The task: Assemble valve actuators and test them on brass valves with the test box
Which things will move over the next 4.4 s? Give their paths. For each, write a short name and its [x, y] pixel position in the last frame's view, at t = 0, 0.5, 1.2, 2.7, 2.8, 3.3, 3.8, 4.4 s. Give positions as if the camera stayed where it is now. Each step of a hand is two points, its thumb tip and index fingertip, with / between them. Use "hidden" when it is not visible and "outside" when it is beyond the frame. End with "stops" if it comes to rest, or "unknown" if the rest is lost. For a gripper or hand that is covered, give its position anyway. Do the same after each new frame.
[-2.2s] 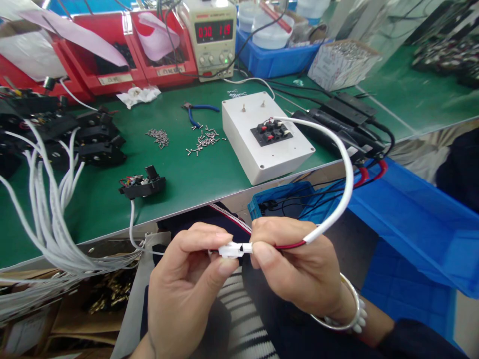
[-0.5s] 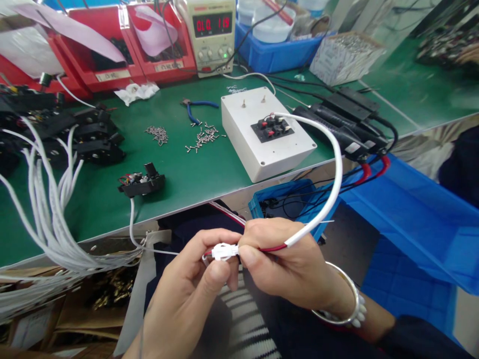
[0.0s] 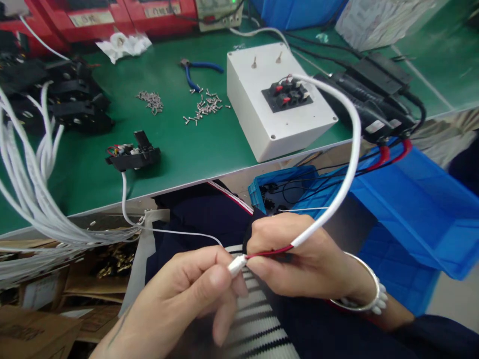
white test lead with red wires and plug: [356, 150] [327, 157] [326, 154] [336, 162] [338, 163] [334, 160] [327, 158] [326, 160]
white actuator cable connector: [236, 265] [240, 262] [238, 260] [236, 283] [236, 281] [236, 277] [238, 281] [239, 281]
left hand: [232, 264]/[241, 306] [260, 267]/[244, 261] [243, 265]/[248, 275] [233, 282]/[240, 303] [234, 284]/[243, 303] [234, 280]/[233, 309] [234, 282]/[236, 306] [234, 279]/[240, 309]
right hand: [240, 265]/[252, 273] [267, 316]/[259, 260] [255, 247]/[264, 270] [246, 272]/[259, 289] [249, 270]/[262, 286] [245, 267]/[256, 282] [243, 273]/[256, 290] [245, 271]/[254, 288]

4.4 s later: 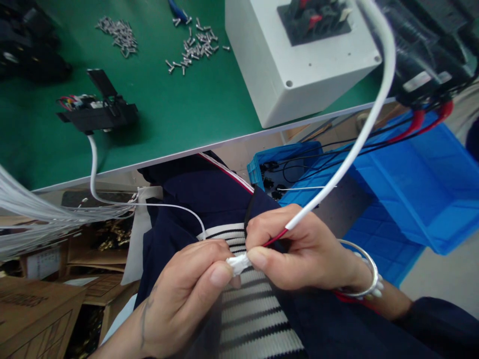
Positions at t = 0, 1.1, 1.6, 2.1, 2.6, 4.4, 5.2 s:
white test lead with red wires and plug: [380, 102] [383, 108] [340, 108] [352, 110] [383, 124] hidden hidden
white actuator cable connector: [237, 263] [232, 250] [231, 246] [231, 244] [233, 246] hidden hidden
left hand: [231, 263]/[237, 292] [225, 243]/[235, 254] [227, 239]/[236, 253] [226, 239]/[233, 256] [227, 243]/[234, 254] unknown
right hand: [244, 254]/[255, 273] [240, 246]/[248, 265] [233, 240]/[250, 256] [230, 245]/[249, 256] [241, 236]/[252, 258] outside unknown

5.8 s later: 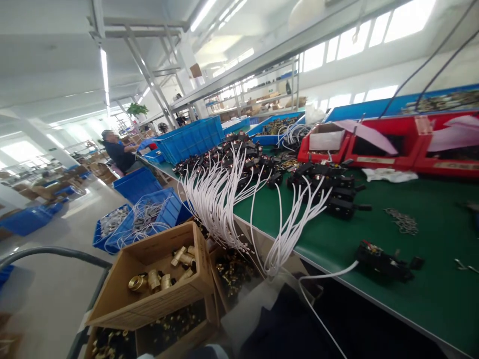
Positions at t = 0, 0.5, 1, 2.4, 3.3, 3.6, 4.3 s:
black valve actuator: [384, 262] [384, 262] [384, 262] [384, 262] outside outside outside

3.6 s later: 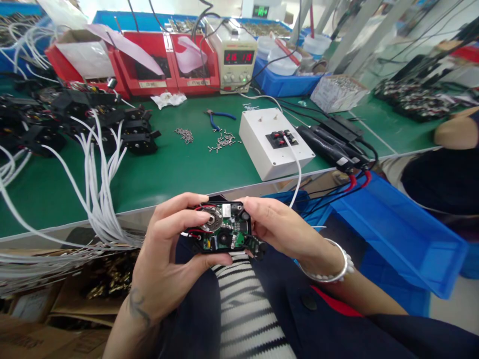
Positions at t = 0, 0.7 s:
black valve actuator: [222, 227] [210, 235]
left hand: [229, 252]/[207, 217] [221, 243]/[202, 195]
right hand: [238, 200]/[234, 227] [227, 230]/[209, 213]

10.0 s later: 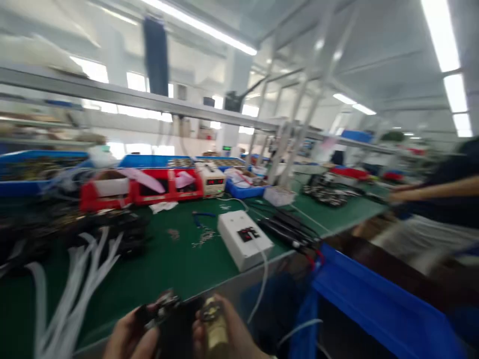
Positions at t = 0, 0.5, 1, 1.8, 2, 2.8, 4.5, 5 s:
black valve actuator: [159, 310] hidden hidden [183, 314] [184, 316] [193, 294] [213, 335] [215, 337]
brass ball valve: [215, 324] [218, 329] [221, 334] [201, 353] [202, 353] [206, 335] outside outside

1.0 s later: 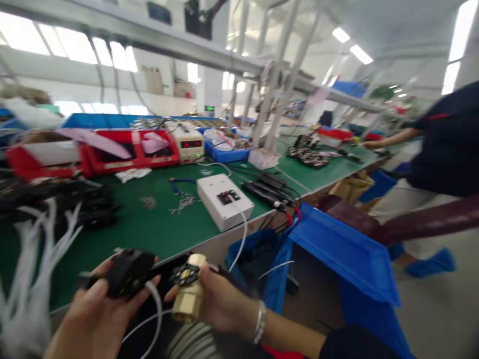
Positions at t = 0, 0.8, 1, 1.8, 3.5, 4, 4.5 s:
black valve actuator: hidden [135, 284] [136, 286] [153, 261] [169, 298] [172, 299] [171, 293]
brass ball valve: [190, 289] [164, 311] [165, 311] [168, 296] [160, 358] outside [165, 353]
right hand: [200, 264]/[168, 289] [164, 320]/[158, 292] [166, 317]/[161, 294] [175, 292]/[166, 296] unknown

